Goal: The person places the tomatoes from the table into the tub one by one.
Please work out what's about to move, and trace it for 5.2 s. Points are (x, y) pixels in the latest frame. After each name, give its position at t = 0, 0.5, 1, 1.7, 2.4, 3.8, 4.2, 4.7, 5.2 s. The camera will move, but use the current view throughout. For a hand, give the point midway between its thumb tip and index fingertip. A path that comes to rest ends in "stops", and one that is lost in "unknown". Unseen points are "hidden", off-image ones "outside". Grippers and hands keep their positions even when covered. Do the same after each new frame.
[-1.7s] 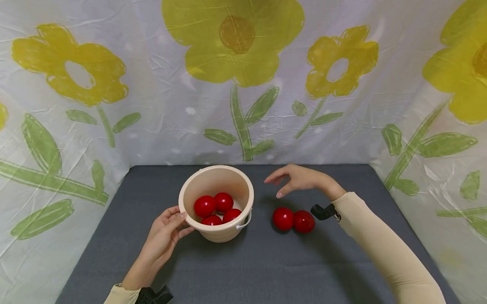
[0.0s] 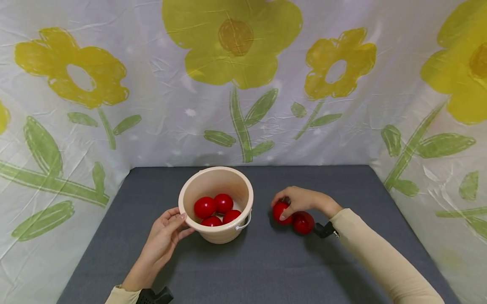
red tomato: (282, 213) (286, 187) (278, 170) (243, 164) (217, 182) (232, 200) stops
right hand: (272, 212) (274, 185) (267, 167) (233, 161) (206, 179) (205, 190) (209, 188) (233, 176) (276, 193)

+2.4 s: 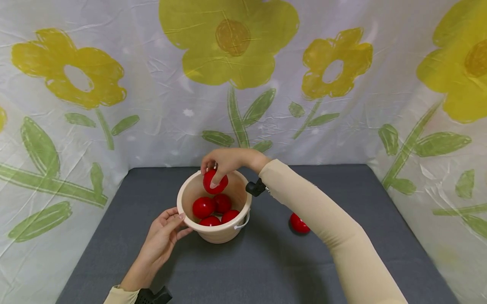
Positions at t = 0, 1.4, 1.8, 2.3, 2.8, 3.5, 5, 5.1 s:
red tomato: (215, 182) (230, 200) stops
red tomato: (299, 224) (299, 224) (299, 224) (299, 224) (299, 224) (301, 221) (266, 166) (261, 164)
right hand: (204, 179) (204, 190) (207, 188) (231, 176) (274, 192) (290, 221) (254, 165) (248, 163)

